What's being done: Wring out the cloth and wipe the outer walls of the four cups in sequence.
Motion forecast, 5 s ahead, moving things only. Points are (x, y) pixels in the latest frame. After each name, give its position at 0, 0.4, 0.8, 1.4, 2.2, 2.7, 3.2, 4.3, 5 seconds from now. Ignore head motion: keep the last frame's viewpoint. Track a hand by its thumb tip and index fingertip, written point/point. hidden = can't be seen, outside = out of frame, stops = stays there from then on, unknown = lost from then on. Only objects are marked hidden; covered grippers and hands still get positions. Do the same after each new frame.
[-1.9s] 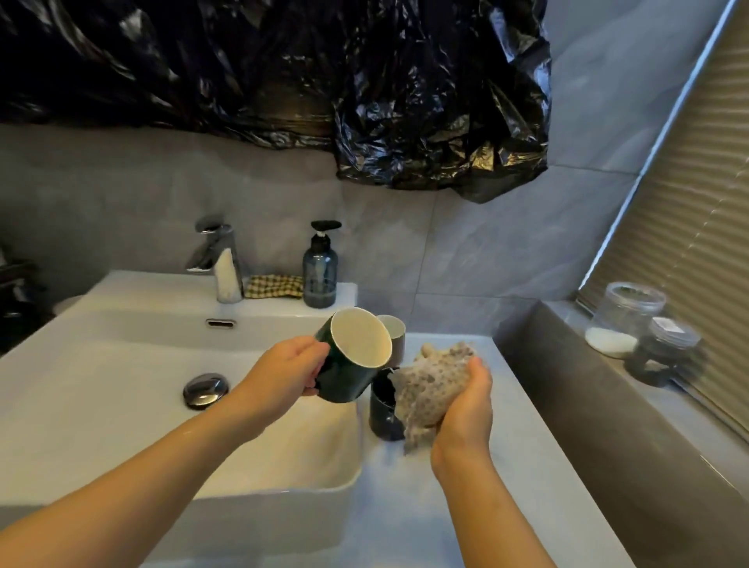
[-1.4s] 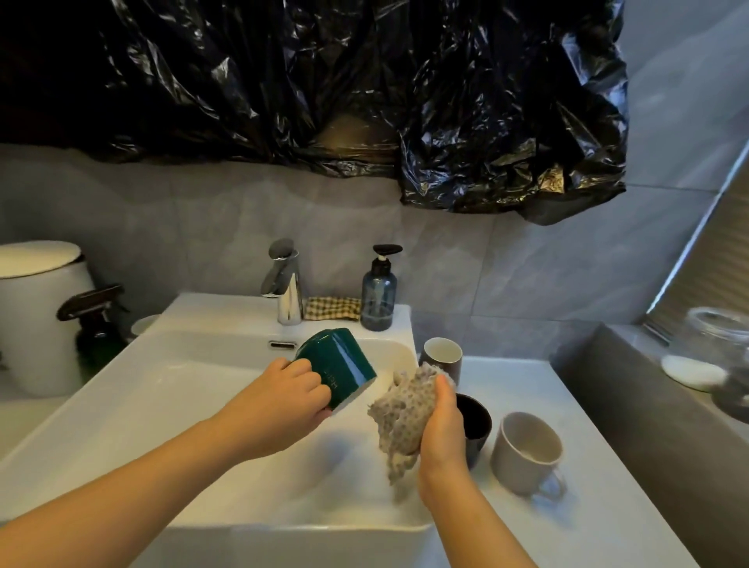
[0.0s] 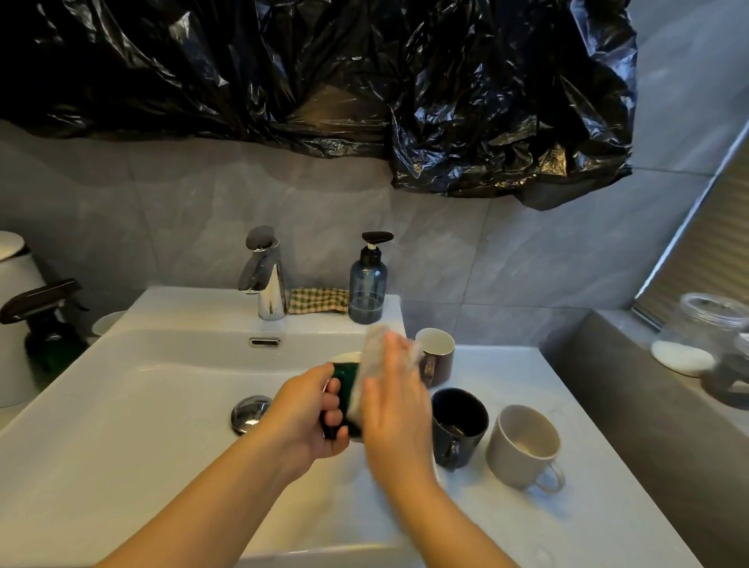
dark green mug: (346, 396) (337, 387) (338, 394) (350, 395) (349, 372) (348, 367) (353, 391) stops
grey cleaning cloth: (377, 369) (378, 364) (371, 380) (376, 375) (365, 388) (368, 375) (376, 391) (389, 425) (382, 438)
left hand: (338, 369)/(335, 389) (337, 362)/(334, 380) (337, 371)/(334, 393) (326, 369)/(328, 393) (330, 358)/(329, 382) (339, 365)/(338, 390) (328, 372)/(318, 396) (324, 329)/(330, 344) (347, 343)/(362, 357)
right hand: (370, 369)/(381, 323) (351, 386)/(345, 336) (345, 413)/(340, 357) (382, 361)/(399, 329) (370, 357)/(394, 332) (357, 390)/(398, 345) (382, 354)/(385, 325) (403, 349)/(360, 354) (393, 353)/(347, 363)

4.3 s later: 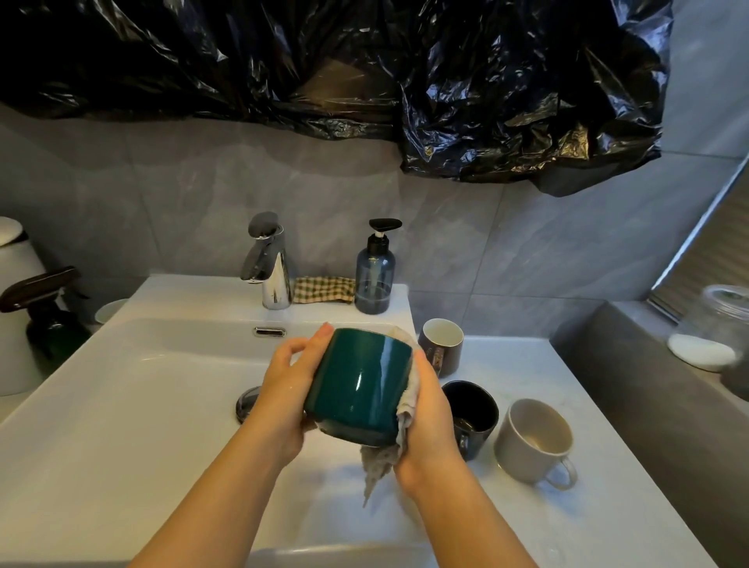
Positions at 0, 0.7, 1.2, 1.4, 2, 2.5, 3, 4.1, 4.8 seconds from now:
dark green mug: (359, 386) (362, 391) (352, 375) (356, 379) (358, 396) (344, 383) (349, 386) (337, 365) (349, 385)
grey cleaning cloth: (398, 422) (391, 437) (377, 403) (399, 396) (399, 387) (387, 394) (405, 402) (391, 405) (392, 372)
left hand: (330, 322)/(337, 337) (356, 339)/(370, 351) (359, 346)/(364, 348) (354, 346)/(361, 348) (378, 383)/(363, 333) (360, 361)/(357, 342) (353, 366)/(365, 337) (311, 325)/(363, 339) (350, 349)/(360, 350)
right hand: (413, 343)/(368, 348) (403, 348)/(354, 358) (389, 349)/(399, 318) (399, 338)/(375, 324) (402, 327)/(371, 328) (388, 346)/(387, 323) (400, 329)/(388, 335) (410, 336)/(348, 339) (394, 328)/(370, 325)

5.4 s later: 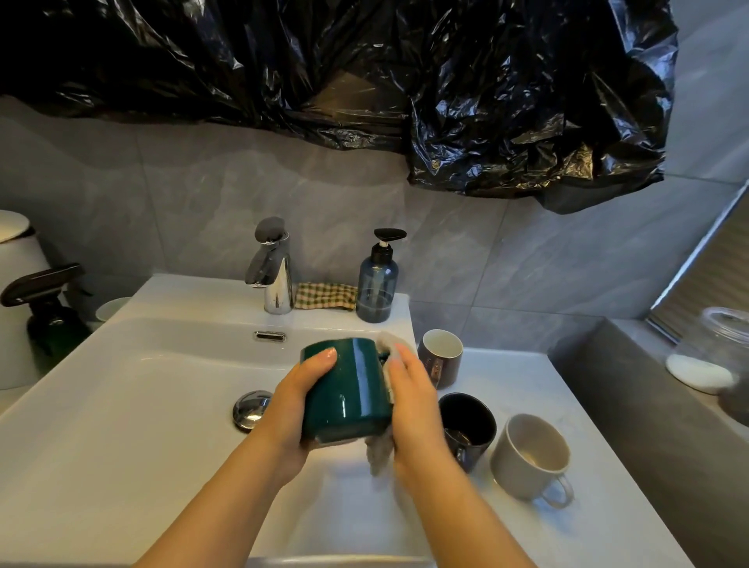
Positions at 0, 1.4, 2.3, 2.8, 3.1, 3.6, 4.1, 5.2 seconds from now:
dark green mug: (345, 390) (384, 394) (358, 407) (349, 423) (356, 400) (352, 407) (366, 394) (306, 432)
grey cleaning cloth: (384, 410) (428, 403) (408, 400) (385, 398) (392, 382) (398, 378) (400, 372) (344, 421)
left hand: (349, 361)/(355, 360) (390, 387)/(358, 355) (361, 381)/(358, 358) (366, 407)/(367, 359) (364, 384)/(334, 340) (359, 373)/(367, 390) (343, 367)/(363, 374) (299, 393)/(317, 417)
right hand: (387, 345)/(373, 342) (426, 340)/(387, 348) (384, 349)/(359, 371) (393, 340)/(380, 338) (394, 344)/(403, 350) (410, 341)/(388, 340) (397, 325)/(387, 348) (293, 450)/(306, 402)

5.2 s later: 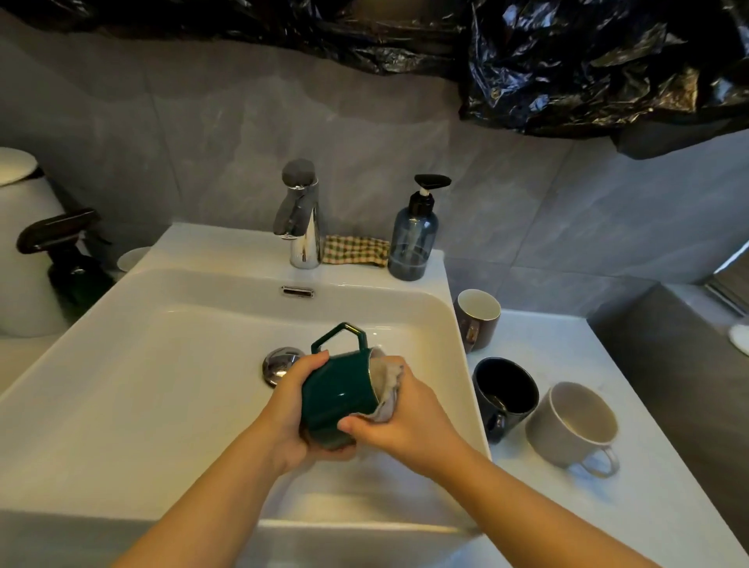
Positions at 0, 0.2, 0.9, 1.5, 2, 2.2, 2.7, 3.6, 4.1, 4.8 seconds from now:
dark green mug: (343, 396) (345, 410) (349, 406) (366, 389) (380, 373) (364, 395) (369, 381) (374, 385) (384, 375) (342, 381)
grey cleaning cloth: (385, 386) (385, 419) (388, 419) (376, 416) (399, 427) (376, 422) (383, 412) (400, 431) (398, 426) (441, 351)
left hand: (335, 355)/(355, 381) (346, 363)/(359, 385) (340, 362)/(360, 375) (326, 337)/(372, 346) (346, 347)/(367, 337) (360, 338)/(375, 372) (361, 326)/(384, 350) (356, 331)/(381, 340) (373, 334)/(380, 318) (322, 354)/(342, 368)
right hand: (333, 415)/(343, 365) (338, 456)/(318, 420) (337, 448)/(318, 409) (359, 435)/(365, 451) (357, 400)/(356, 388) (352, 437)/(353, 430) (351, 431)/(353, 418) (369, 417)/(348, 367) (373, 368)/(360, 351) (431, 324)/(433, 317)

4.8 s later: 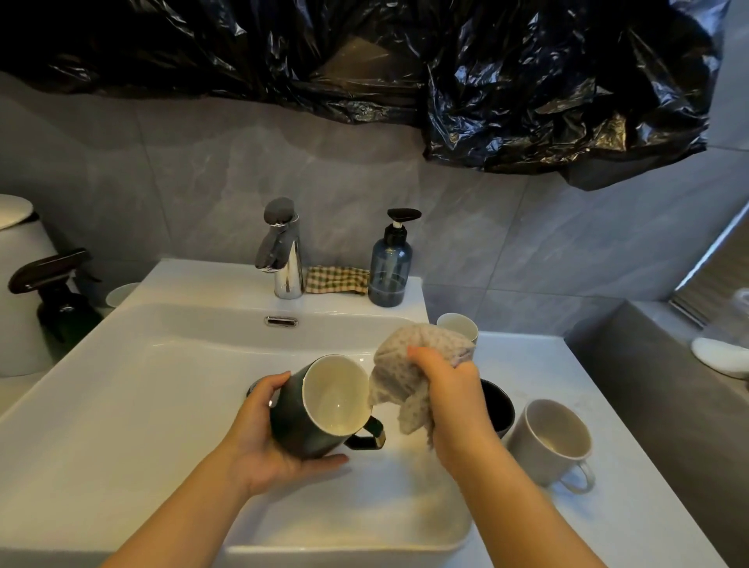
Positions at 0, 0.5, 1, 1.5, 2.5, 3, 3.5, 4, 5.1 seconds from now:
dark green mug: (322, 406) (317, 427) (334, 433) (335, 429) (335, 442) (369, 381) (513, 341) (537, 339) (509, 337)
grey cleaning cloth: (412, 372) (349, 438) (369, 429) (384, 425) (383, 417) (433, 382) (573, 363) (587, 356) (551, 376)
left hand: (302, 380)/(323, 393) (316, 391)/(329, 420) (334, 392)/(350, 414) (338, 386)/(346, 412) (356, 381)/(351, 415) (343, 330)/(345, 351) (495, 302)/(505, 320) (521, 316)/(521, 331) (493, 342)/(505, 354)
right hand: (401, 347)/(404, 340) (335, 424)/(333, 402) (291, 485)/(304, 462) (316, 487)/(328, 425) (336, 425)/(334, 408) (431, 341)/(429, 339) (572, 323)/(568, 332) (591, 320)/(579, 326) (552, 347)/(544, 351)

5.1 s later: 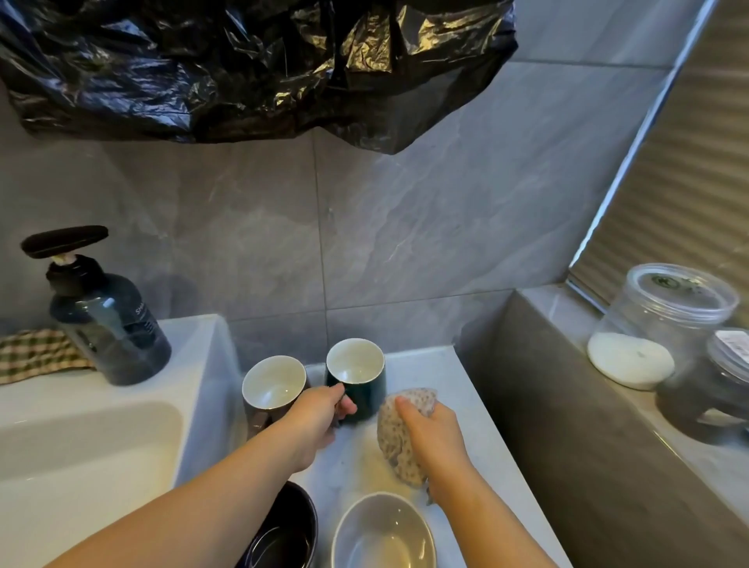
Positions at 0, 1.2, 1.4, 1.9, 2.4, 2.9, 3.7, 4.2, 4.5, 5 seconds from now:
dark green mug: (356, 377) (341, 384) stops
grey cleaning cloth: (403, 436) outside outside outside outside outside outside outside outside outside
black mug: (283, 534) (283, 534) (283, 534) outside outside outside outside outside outside outside
left hand: (340, 384)/(350, 405) outside/(205, 548) outside outside outside outside outside outside outside outside
right hand: (400, 392)/(397, 394) outside outside outside outside outside outside outside outside outside/(8, 535)

